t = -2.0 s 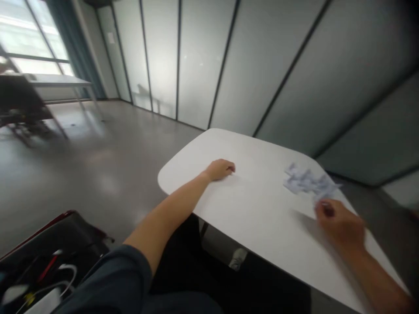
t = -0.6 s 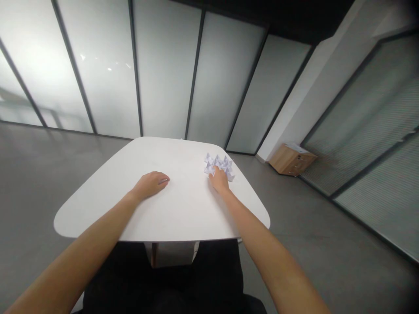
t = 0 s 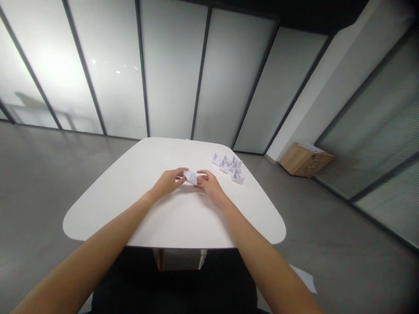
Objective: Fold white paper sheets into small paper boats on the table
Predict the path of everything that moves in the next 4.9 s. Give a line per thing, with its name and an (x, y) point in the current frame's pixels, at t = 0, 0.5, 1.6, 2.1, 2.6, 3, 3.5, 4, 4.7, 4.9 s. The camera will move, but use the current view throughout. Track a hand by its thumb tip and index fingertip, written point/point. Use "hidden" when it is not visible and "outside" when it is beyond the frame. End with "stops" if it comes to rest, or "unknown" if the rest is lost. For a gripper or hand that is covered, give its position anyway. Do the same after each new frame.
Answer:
left hand: (185, 179)/(189, 171) (188, 183)/(190, 172) (186, 184)/(194, 177) (188, 182)/(191, 180) (188, 182)/(189, 179) (189, 180)/(189, 181) (185, 187)/(190, 176) (187, 180)/(185, 183) (183, 182)/(185, 170) (182, 179)/(184, 171)
right hand: (196, 176)/(197, 174) (196, 178)/(199, 174) (191, 180)/(193, 173) (191, 183)/(193, 180) (195, 179)/(195, 176) (195, 179)/(193, 179) (198, 177)/(196, 177) (197, 178)/(197, 172) (193, 180)/(193, 173) (192, 179)/(192, 172)

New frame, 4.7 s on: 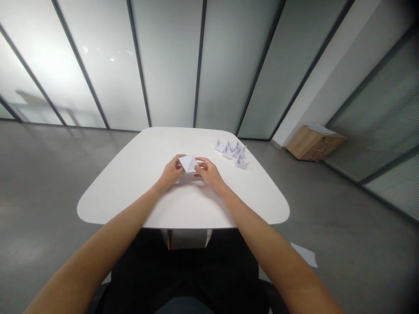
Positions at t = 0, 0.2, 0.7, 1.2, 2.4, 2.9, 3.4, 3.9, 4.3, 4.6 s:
left hand: (185, 169)/(187, 158) (185, 166)/(187, 158) (193, 168)/(194, 167) (189, 163)/(183, 160) (187, 159)/(185, 156) (188, 162)/(186, 159) (188, 163)/(187, 160) (187, 161)/(187, 158) (185, 161)/(185, 157) (182, 160)/(182, 153)
right hand: (195, 166)/(195, 160) (195, 165)/(194, 159) (195, 165)/(200, 159) (199, 163)/(200, 158) (199, 166)/(200, 168) (203, 162)/(202, 161) (205, 157)/(198, 158) (194, 171)/(193, 154) (197, 170)/(195, 155) (198, 169)/(197, 156)

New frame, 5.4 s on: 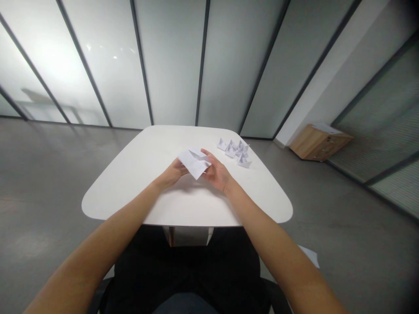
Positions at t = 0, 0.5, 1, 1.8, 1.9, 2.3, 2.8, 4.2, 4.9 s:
white paper boat (folded sheet): (194, 162) (197, 162) (195, 165) (193, 166) (193, 166) (193, 165) (192, 166) (195, 174) (198, 169)
left hand: (196, 169)/(197, 156) (195, 173)/(195, 150) (194, 165)/(192, 154) (192, 167)/(190, 163) (191, 168)/(189, 164) (190, 167)/(187, 165) (193, 165)/(192, 163) (196, 166)/(201, 160) (195, 166)/(195, 158)
right hand: (206, 158)/(203, 151) (201, 163)/(203, 152) (205, 160)/(205, 151) (209, 156)/(211, 162) (209, 157)/(211, 162) (208, 156)/(209, 161) (205, 163)/(206, 153) (197, 164)/(198, 159) (198, 164)/(198, 158)

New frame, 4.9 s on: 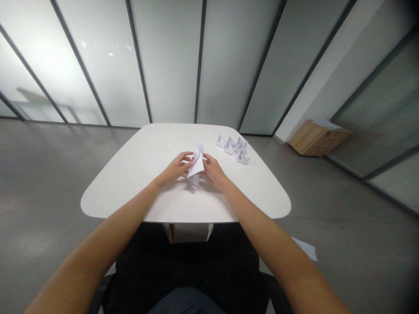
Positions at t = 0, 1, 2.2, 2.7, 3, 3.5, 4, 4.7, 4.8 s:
white paper boat (folded sheet): (196, 167) (198, 157) (192, 159) (168, 157) (162, 152) (152, 143) stops
white paper boat (folded sheet): (243, 158) (243, 158) (243, 158) (243, 158) (241, 156) (225, 158) (188, 163) (194, 156) (194, 156)
left hand: (194, 164)/(194, 155) (196, 167)/(200, 158) (171, 157)/(175, 148) (149, 155)/(144, 153) unknown
right hand: (196, 161)/(196, 155) (198, 164)/(202, 151) (216, 159)/(215, 151) (225, 155)/(222, 152) (246, 156)/(247, 154) (232, 161)/(231, 160) (192, 165)/(193, 155) (197, 159)/(200, 154) (198, 158)/(201, 154)

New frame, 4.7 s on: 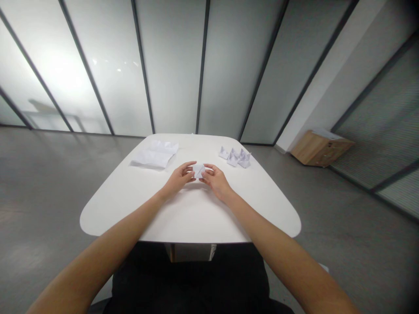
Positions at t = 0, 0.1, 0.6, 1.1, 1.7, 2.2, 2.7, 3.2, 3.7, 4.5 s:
left hand: (197, 173)/(197, 164) (197, 173)/(198, 163) (190, 176)/(198, 170) (191, 178)/(199, 172) (192, 178)/(197, 170) (199, 174)/(199, 167) (193, 180)/(195, 171) (197, 181)/(196, 173) (195, 178)/(193, 178) (192, 179)/(198, 171)
right hand: (201, 172)/(204, 167) (201, 171)/(204, 166) (201, 170)/(199, 169) (198, 174)/(198, 170) (197, 179)/(193, 168) (203, 177)/(197, 166) (203, 173)/(199, 170) (204, 174)/(201, 173) (208, 170)/(207, 167) (201, 173)/(200, 169)

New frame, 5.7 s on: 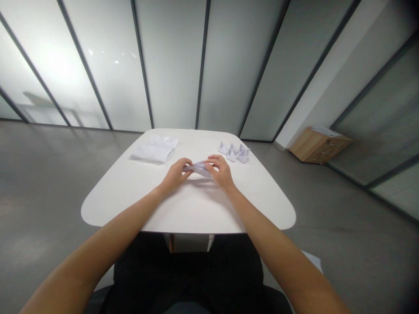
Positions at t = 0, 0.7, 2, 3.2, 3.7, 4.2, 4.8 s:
white paper boat (folded sheet): (198, 168) (198, 170) (199, 166) (197, 172) stops
left hand: (191, 172)/(192, 167) (194, 173)/(192, 170) (193, 166)/(196, 160) (193, 173)/(197, 167) (191, 171)/(200, 161) (193, 173)/(199, 165) (185, 159)/(187, 152)

